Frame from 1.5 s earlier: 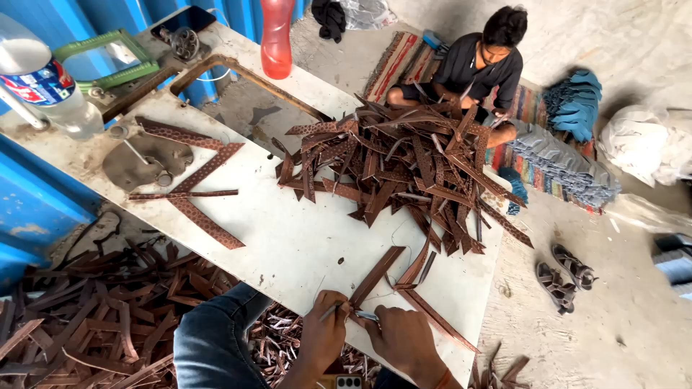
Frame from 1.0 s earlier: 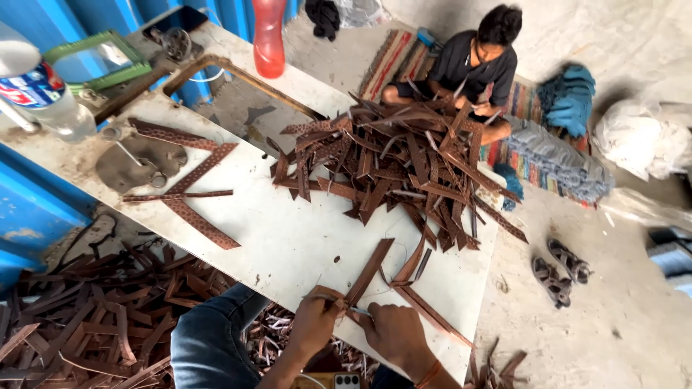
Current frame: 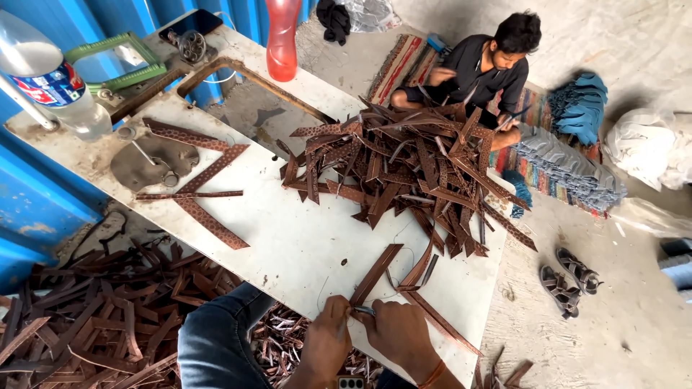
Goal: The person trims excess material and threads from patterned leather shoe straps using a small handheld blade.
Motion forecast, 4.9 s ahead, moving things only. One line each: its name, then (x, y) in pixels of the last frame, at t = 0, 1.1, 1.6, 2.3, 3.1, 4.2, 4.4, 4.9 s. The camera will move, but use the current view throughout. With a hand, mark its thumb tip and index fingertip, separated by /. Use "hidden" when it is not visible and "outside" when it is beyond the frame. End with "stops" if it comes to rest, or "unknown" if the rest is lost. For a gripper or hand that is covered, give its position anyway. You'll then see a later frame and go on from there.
small metal thread snips: (363, 310) (361, 312) hidden hidden (405, 310) (406, 332) (392, 319) (393, 319)
brown V-shaped leather strap: (409, 287) (409, 287) (409, 287) (411, 291) (377, 302) (382, 294) stops
left hand: (343, 312)/(343, 310) (336, 304)/(337, 305) (258, 312)/(263, 306) (308, 358)/(309, 348) (368, 321)/(370, 308) (374, 296)/(370, 304) (373, 298)/(366, 305) (377, 303)/(367, 307)
right hand: (360, 314)/(380, 322) (357, 316)/(377, 325) (361, 320)/(382, 301) (426, 306)/(440, 299) (392, 309)/(398, 317) (387, 327)/(405, 331) (389, 322)/(406, 331) (389, 322)/(407, 333)

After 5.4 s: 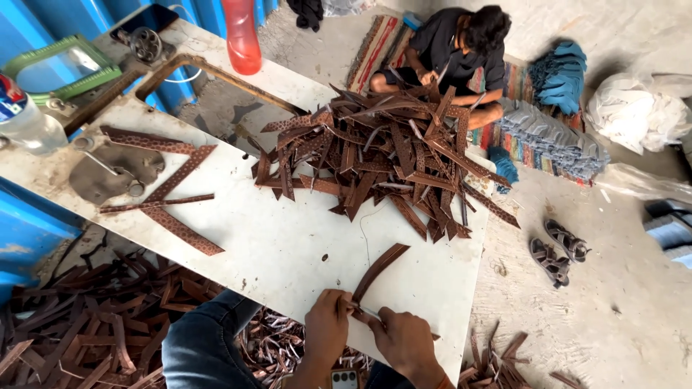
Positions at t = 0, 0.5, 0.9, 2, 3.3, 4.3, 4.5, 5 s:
small metal thread snips: (372, 317) (371, 314) (365, 310) (374, 313) (365, 310) (360, 309) (362, 309) hidden
brown V-shaped leather strap: (359, 295) (358, 294) (358, 293) (358, 297) (357, 295) (354, 295) (354, 298) (354, 314)
left hand: (345, 295)/(348, 298) (349, 296)/(347, 304) (349, 296)/(345, 302) (345, 297)/(347, 303) (346, 308)/(344, 306) (339, 305)/(337, 305) (314, 293)/(320, 294) (258, 338)/(258, 332)
right hand: (371, 319)/(384, 327) (371, 320)/(387, 327) (367, 317)/(382, 324) (373, 317)/(386, 326) (362, 315)/(381, 322) (358, 313)/(375, 320) (362, 314)/(376, 319) (361, 336)/(370, 319)

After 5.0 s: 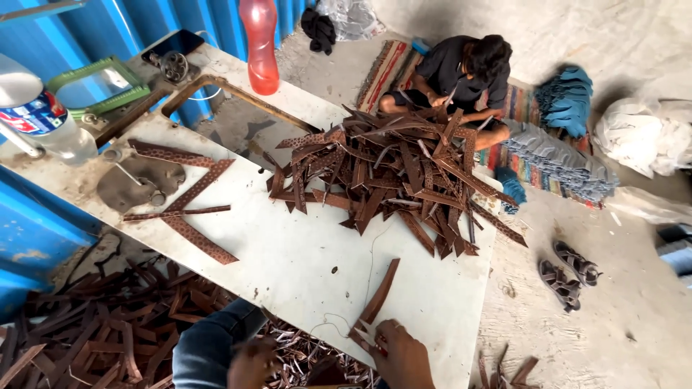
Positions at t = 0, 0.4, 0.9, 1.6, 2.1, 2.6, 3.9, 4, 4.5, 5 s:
small metal thread snips: hidden hidden hidden (406, 319) hidden hidden (404, 302) (407, 306) (393, 313) (381, 320)
brown V-shaped leather strap: hidden hidden (366, 212) (358, 265) (371, 307) (383, 305) (361, 296) (362, 299) (367, 296) (369, 298)
left hand: (266, 346)/(266, 340) (302, 354)/(301, 352) (371, 257)/(363, 247) (356, 327)/(353, 311) (316, 316)/(338, 320) (358, 304)/(370, 311) (359, 313)/(354, 302) (361, 312)/(356, 304) (360, 301)/(357, 305) (362, 305)/(357, 308)
right hand: (368, 346)/(378, 330) (290, 335)/(294, 321) (396, 317)/(395, 317) (392, 310)/(391, 311) (380, 331)/(373, 312) (417, 315)/(405, 304) (400, 306)/(400, 300) (397, 308)/(399, 315) (388, 311)/(386, 320) (379, 322)/(391, 328)

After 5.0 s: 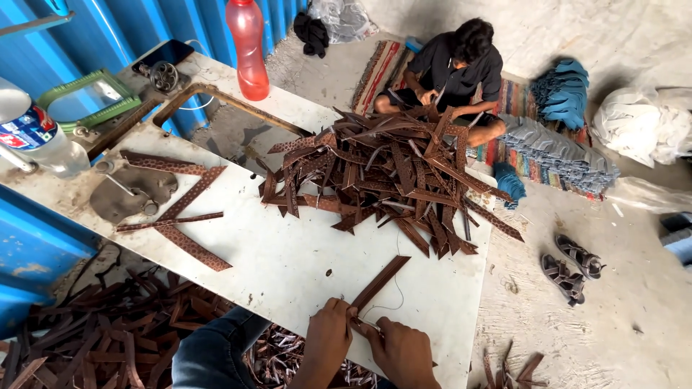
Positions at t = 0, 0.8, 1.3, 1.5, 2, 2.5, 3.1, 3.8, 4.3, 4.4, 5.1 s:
small metal thread snips: (372, 327) (370, 324) (371, 324) (371, 321) (366, 321) (365, 322) (364, 320) (362, 320) (360, 319) stops
left hand: (352, 313)/(348, 316) (357, 325)/(351, 320) (349, 310)/(346, 316) (350, 314)/(347, 320) (342, 309)/(344, 312) (343, 314)/(343, 315) (343, 310)/(345, 314) (341, 307)/(338, 308) (334, 298)/(338, 307) (333, 300)/(336, 308) (339, 307)/(337, 311)
right hand: (370, 329)/(383, 335) (367, 329)/(383, 338) (368, 329)/(383, 337) (367, 326)/(384, 336) (365, 323)/(380, 333) (364, 325)/(379, 334) (359, 324)/(377, 332) (358, 324)/(377, 332) (357, 323)/(372, 330) stops

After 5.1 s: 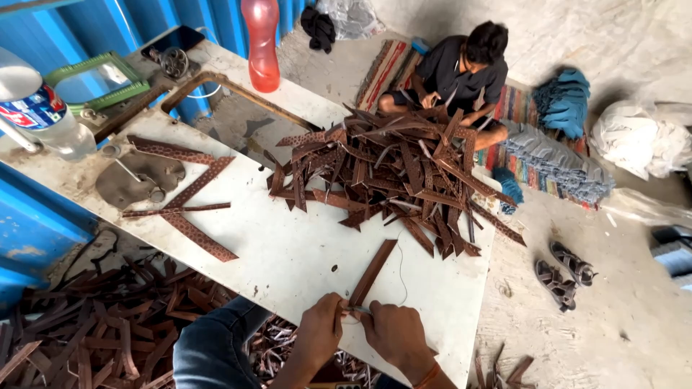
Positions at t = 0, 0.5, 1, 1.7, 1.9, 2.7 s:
small metal thread snips: (361, 310) (359, 316) (356, 315) (368, 321) (355, 344) (359, 315)
brown V-shaped leather strap: (356, 300) (353, 302) (354, 302) (351, 303) (351, 324) (348, 300)
left hand: (342, 303)/(340, 306) (336, 300)/(336, 304) (331, 293)/(337, 303) (324, 299)/(334, 307) (313, 313)/(325, 323) (327, 301)/(332, 306)
right hand: (359, 314)/(376, 323) (354, 321)/(372, 327) (353, 317)/(371, 328) (352, 329)/(373, 314) (352, 352)/(357, 344) (355, 319)/(371, 317)

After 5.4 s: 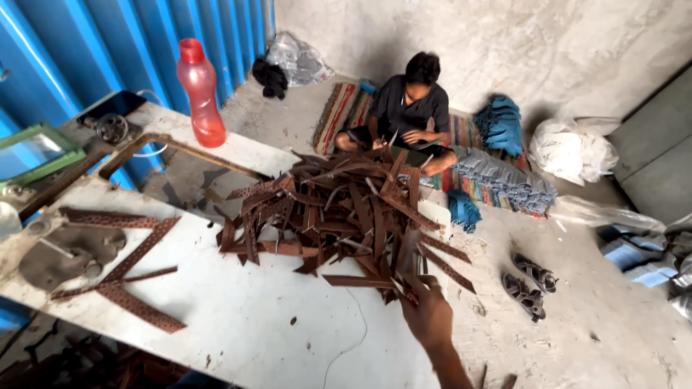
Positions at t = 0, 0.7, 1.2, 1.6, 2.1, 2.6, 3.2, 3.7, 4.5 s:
small metal thread snips: (399, 287) hidden hidden hidden (347, 383) (340, 373) (338, 372) (337, 368) (335, 374)
brown V-shaped leather strap: (394, 281) (322, 357) stops
right hand: (400, 292)/(407, 272) (364, 368)/(364, 352) (368, 369)/(367, 346) (338, 373)/(343, 366) (334, 388)/outside (339, 379)/(357, 384) (337, 375)/(354, 384) (336, 375)/(353, 379) (336, 381)/(354, 384)

